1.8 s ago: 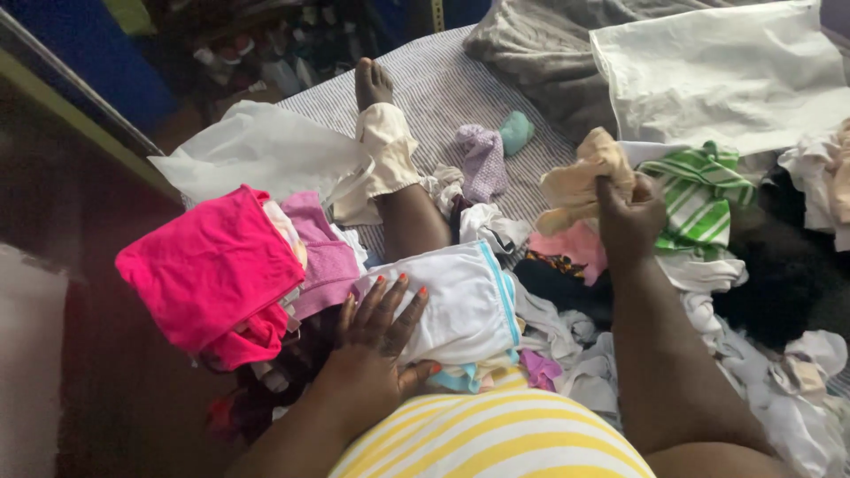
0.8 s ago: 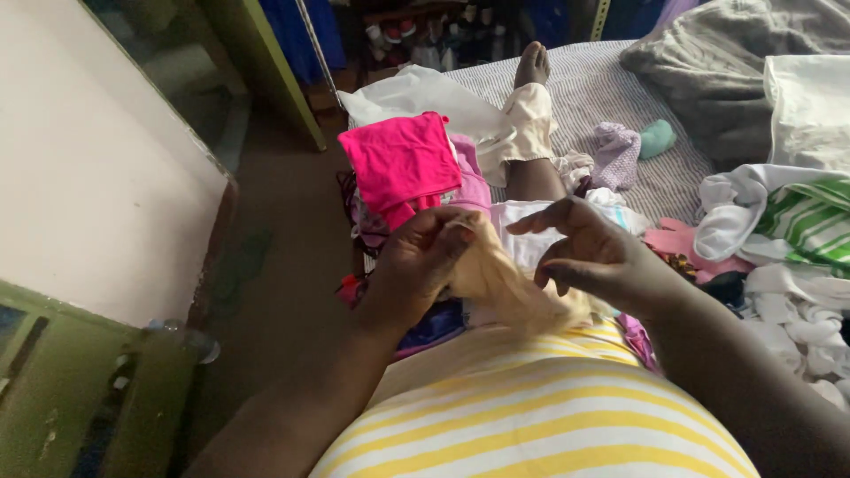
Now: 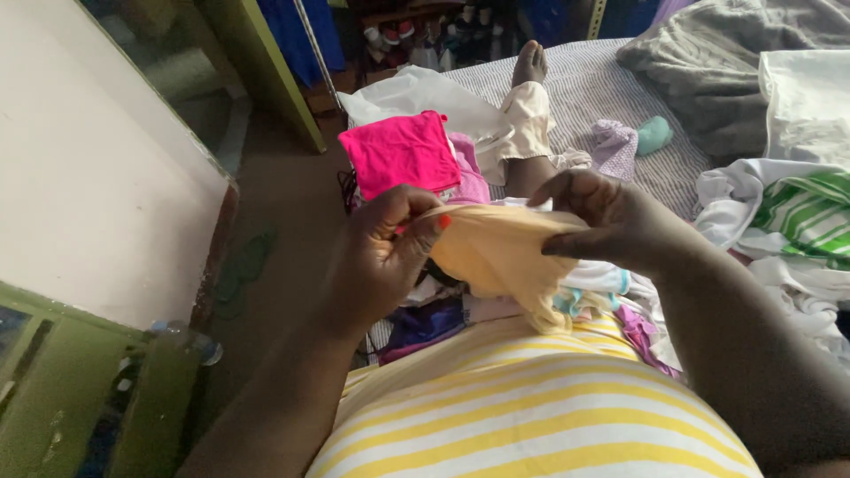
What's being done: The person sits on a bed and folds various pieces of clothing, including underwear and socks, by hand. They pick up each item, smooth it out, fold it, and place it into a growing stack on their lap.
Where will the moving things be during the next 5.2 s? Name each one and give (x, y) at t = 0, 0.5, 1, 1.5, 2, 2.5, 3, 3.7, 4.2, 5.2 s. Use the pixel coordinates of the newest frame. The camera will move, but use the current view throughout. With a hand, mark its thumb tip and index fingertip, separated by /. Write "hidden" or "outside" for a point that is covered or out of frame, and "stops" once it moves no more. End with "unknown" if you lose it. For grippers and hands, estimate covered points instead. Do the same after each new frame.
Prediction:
beige underwear: (507, 255) (473, 249) (461, 254) (461, 290) (465, 280) (524, 263) outside outside stops
green striped garment bunched with white clothes: (805, 212) (805, 212) (805, 212) (805, 212) (805, 212) (805, 212) (805, 212) (805, 212) (845, 214) (772, 152)
left hand: (445, 221)/(445, 223) (394, 199)/(391, 203) (422, 203)/(422, 184) (461, 270)/(470, 240) (394, 224)/(396, 224) (560, 334)/(562, 318) (467, 314)/(493, 287) (510, 293)/(524, 278) (501, 297)/(514, 282) (526, 282)/(544, 254)
right hand: (548, 251)/(549, 213) (550, 209)/(566, 189) (466, 289)/(465, 277) (461, 287)/(444, 269) (520, 256)/(521, 255) (537, 276)/(536, 271) outside (845, 246)/outside outside (749, 216)/(752, 213)

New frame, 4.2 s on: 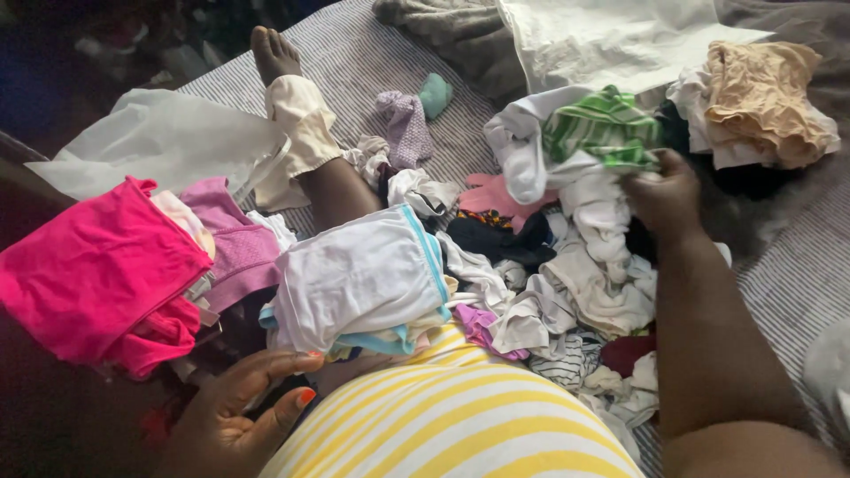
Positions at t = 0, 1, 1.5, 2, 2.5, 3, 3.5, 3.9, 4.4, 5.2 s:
black underwear: hidden hidden (572, 248) (572, 248) (572, 248) (568, 234) (628, 185) (539, 238) (368, 326) (342, 384)
green striped garment bunched with white clothes: (598, 130) (526, 91) stops
bunch of white socks: (594, 285) (594, 285) (526, 248) (520, 251) (521, 247) (528, 260) stops
left hand: (302, 398)/(315, 366) (324, 366)/(332, 321) (347, 366)/(358, 320) (349, 372)/(362, 328) (349, 377)/(360, 332) (343, 383)/(352, 337) (335, 401)/(347, 354) (336, 401)/(345, 359) (297, 324)/(301, 311) (328, 368)/(328, 317)
right hand: (627, 173)/(634, 160) (528, 164)/(529, 158) (517, 303)/(520, 262) (523, 328)/(504, 293) (530, 331)/(508, 278) (569, 251)/(573, 229) (683, 151)/(665, 145) (579, 196)/(558, 201) (415, 264)/(399, 260) (378, 379)/(379, 371)

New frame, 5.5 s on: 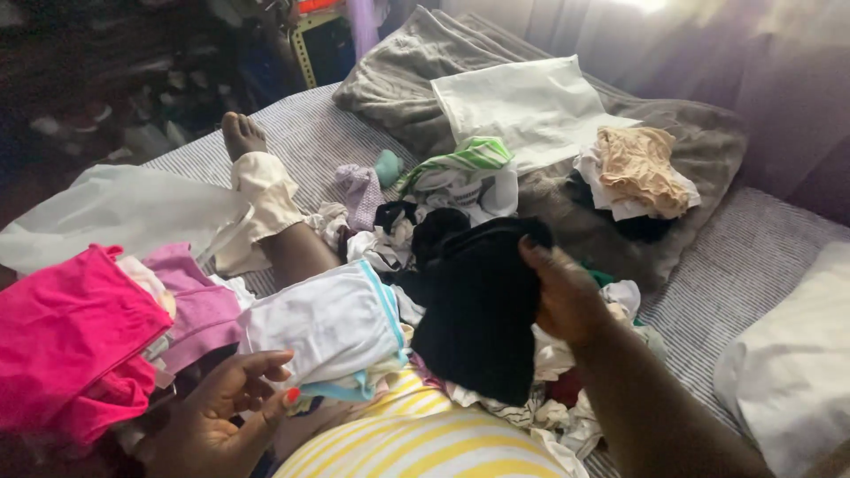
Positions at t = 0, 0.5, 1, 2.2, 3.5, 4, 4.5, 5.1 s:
black underwear: (481, 308) (629, 183) (629, 181) (629, 181) hidden hidden hidden hidden
blue patterned underwear: hidden hidden (507, 280) (502, 277) (239, 432) (278, 417) outside outside
left hand: (284, 398)/(284, 356) (295, 372)/(302, 341) (296, 376)/(301, 351) (274, 407)/(279, 385) (211, 445)/(225, 403) (143, 473)/(160, 466) outside outside
right hand: (519, 245)/(504, 249) (677, 131)/(681, 135) (492, 295)/(508, 276) (505, 267)/(509, 261) (280, 434)/(242, 396) (366, 352)/(364, 352) (316, 381)/(308, 365) outside

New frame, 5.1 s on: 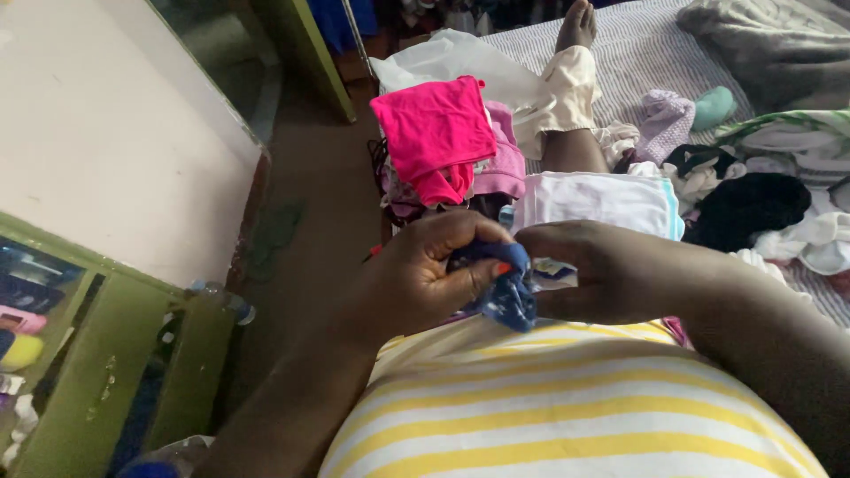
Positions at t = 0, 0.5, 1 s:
blue patterned underwear: (505, 281) (507, 251) (532, 219)
left hand: (500, 266)/(508, 246) (430, 222)/(439, 213) (396, 220)/(394, 203)
right hand: (530, 305)/(508, 281) (553, 203)/(526, 214) (576, 166)/(529, 163)

